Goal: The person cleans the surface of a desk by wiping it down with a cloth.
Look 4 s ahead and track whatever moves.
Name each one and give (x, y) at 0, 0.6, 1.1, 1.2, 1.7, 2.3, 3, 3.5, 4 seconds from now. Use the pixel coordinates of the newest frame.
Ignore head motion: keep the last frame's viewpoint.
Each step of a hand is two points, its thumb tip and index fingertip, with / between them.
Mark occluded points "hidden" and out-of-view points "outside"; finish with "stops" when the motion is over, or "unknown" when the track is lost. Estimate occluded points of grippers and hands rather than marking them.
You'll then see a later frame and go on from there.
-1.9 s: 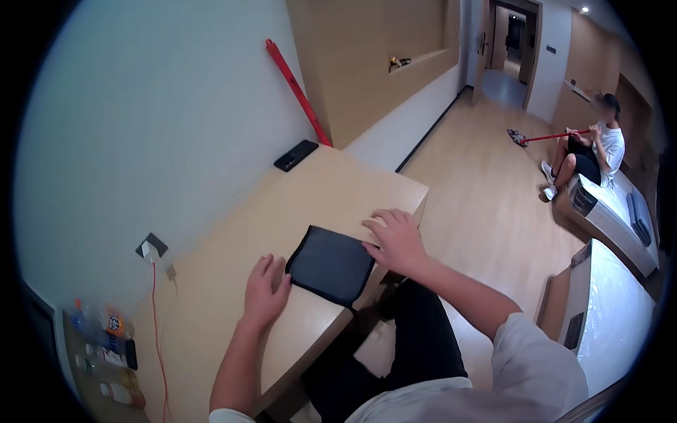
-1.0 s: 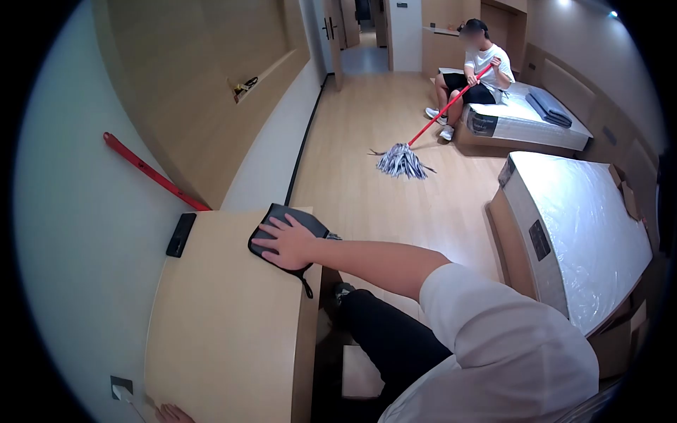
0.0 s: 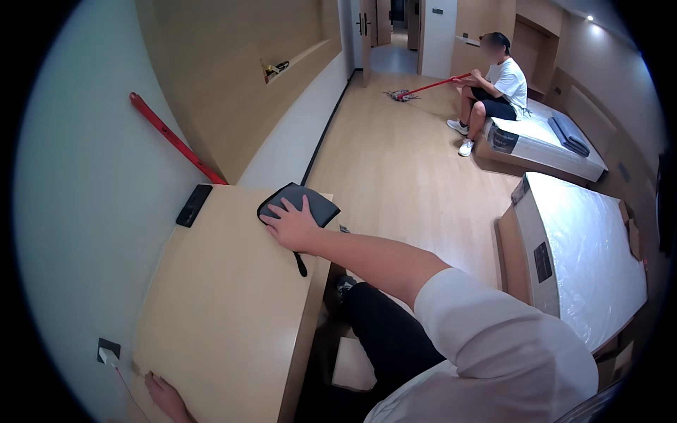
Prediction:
dark gray folded cloth: (298, 215) (297, 213) (295, 214) (293, 212) (283, 231) (242, 198) (221, 279) (280, 226) (240, 192)
right hand: (268, 229)/(262, 217) (266, 230)/(260, 216) (265, 233)/(260, 219) (263, 233)/(258, 218) (267, 279)/(253, 243) (221, 214)/(216, 202) (216, 312)/(201, 298) (262, 243)/(251, 233) (219, 203)/(216, 191)

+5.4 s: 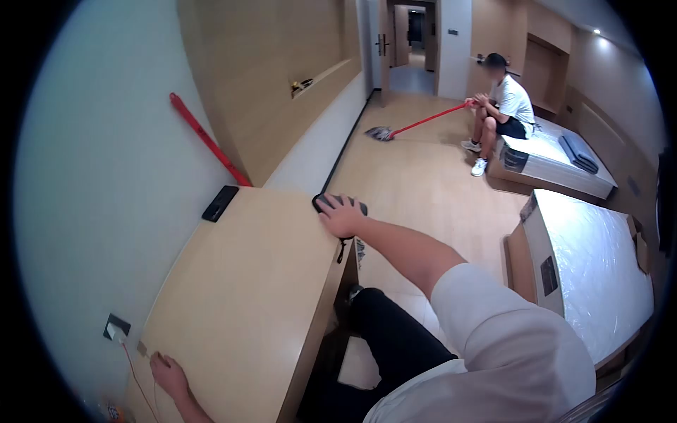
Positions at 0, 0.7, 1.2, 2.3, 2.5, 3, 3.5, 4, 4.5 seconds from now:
dark gray folded cloth: (341, 211) (340, 210) (339, 209) (339, 209) (339, 209) (334, 206) (283, 200) (264, 197) (334, 207)

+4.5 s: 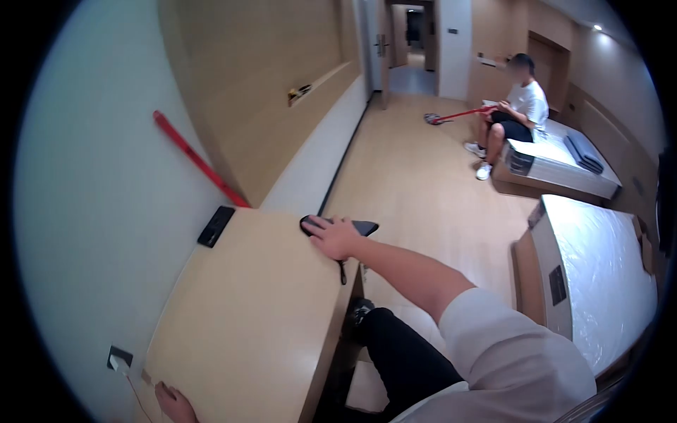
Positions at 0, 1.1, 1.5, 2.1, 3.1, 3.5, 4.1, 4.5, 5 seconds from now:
dark gray folded cloth: (337, 231) (300, 319) (298, 318) (297, 237) (230, 357) (272, 350) (331, 247) (325, 255) (302, 222)
right hand: (312, 240)/(306, 223) (279, 349)/(261, 330) (281, 336)/(268, 314) (280, 244)/(276, 227) (227, 387)/(207, 367) (264, 378)/(245, 356) (309, 258)/(310, 236) (311, 266)/(311, 241) (290, 215)/(295, 204)

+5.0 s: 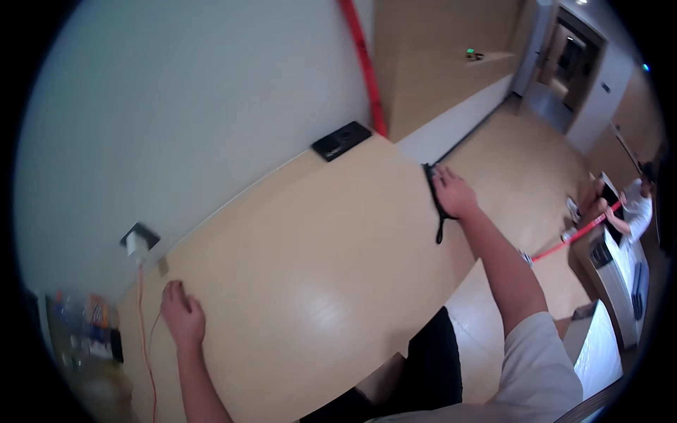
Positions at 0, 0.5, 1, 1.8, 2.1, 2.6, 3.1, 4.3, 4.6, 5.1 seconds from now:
dark gray folded cloth: (441, 191) (470, 219) (430, 208) (400, 226) (401, 294) (419, 231) (402, 175) (391, 192) (380, 175) (353, 330)
left hand: (190, 300)/(179, 284) (190, 298)/(180, 288) (192, 296)/(181, 281) (192, 298)/(180, 283) (189, 294)/(180, 280) (184, 297)/(176, 283) (185, 299)/(176, 284) (245, 412)/(213, 394) (243, 411)/(210, 394) (240, 410)/(209, 395)
right hand: (436, 178)/(442, 168) (448, 223)/(455, 203) (405, 211)/(409, 186) (376, 240)/(378, 210) (378, 317)/(379, 280) (396, 241)/(398, 211) (384, 170)/(391, 151) (369, 197)/(367, 175) (362, 188)/(358, 169) (339, 357)/(325, 328)

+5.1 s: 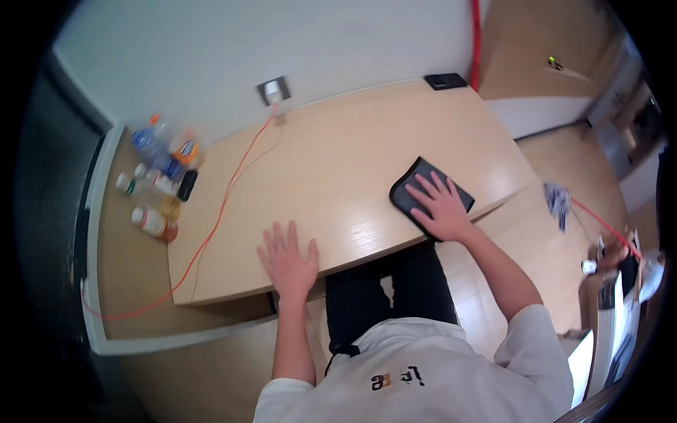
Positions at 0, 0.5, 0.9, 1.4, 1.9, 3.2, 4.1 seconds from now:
dark gray folded cloth: (431, 197) (486, 125) (417, 102) (423, 111) (473, 188) (448, 164) (448, 164)
left hand: (310, 244)/(289, 222) (306, 247)/(291, 222) (306, 247)/(290, 224) (307, 248)/(291, 224) (307, 246)/(290, 223) (349, 353)/(352, 343) (337, 343)/(338, 341)
right hand: (418, 209)/(415, 183) (469, 120)/(474, 108) (399, 102)/(403, 87) (405, 110)/(411, 95) (459, 195)/(461, 171) (473, 339)/(463, 346) (471, 330)/(457, 336)

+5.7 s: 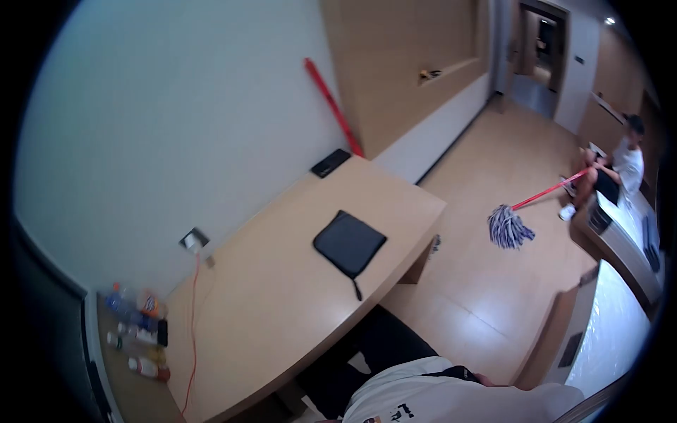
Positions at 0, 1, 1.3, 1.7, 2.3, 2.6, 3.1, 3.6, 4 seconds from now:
dark gray folded cloth: (349, 244) (348, 236) (348, 236) (359, 246) (362, 248) (364, 249) (367, 297) (371, 316) (342, 253)
left hand: outside (365, 375)/(368, 364) (387, 363)/(389, 350) (337, 330)/(335, 320) (287, 311)/(280, 302) (335, 274)/(330, 260) (345, 325)/(335, 315) (338, 344)/(333, 336) (269, 277)/(260, 277)
right hand: (471, 370)/(462, 381) (333, 239)/(335, 219) (334, 242)/(334, 219) (344, 254)/(345, 232) (373, 279)/(372, 245) (375, 296)/(361, 268) (371, 295)/(360, 290) (353, 289)/(351, 288) (371, 206)/(373, 200)

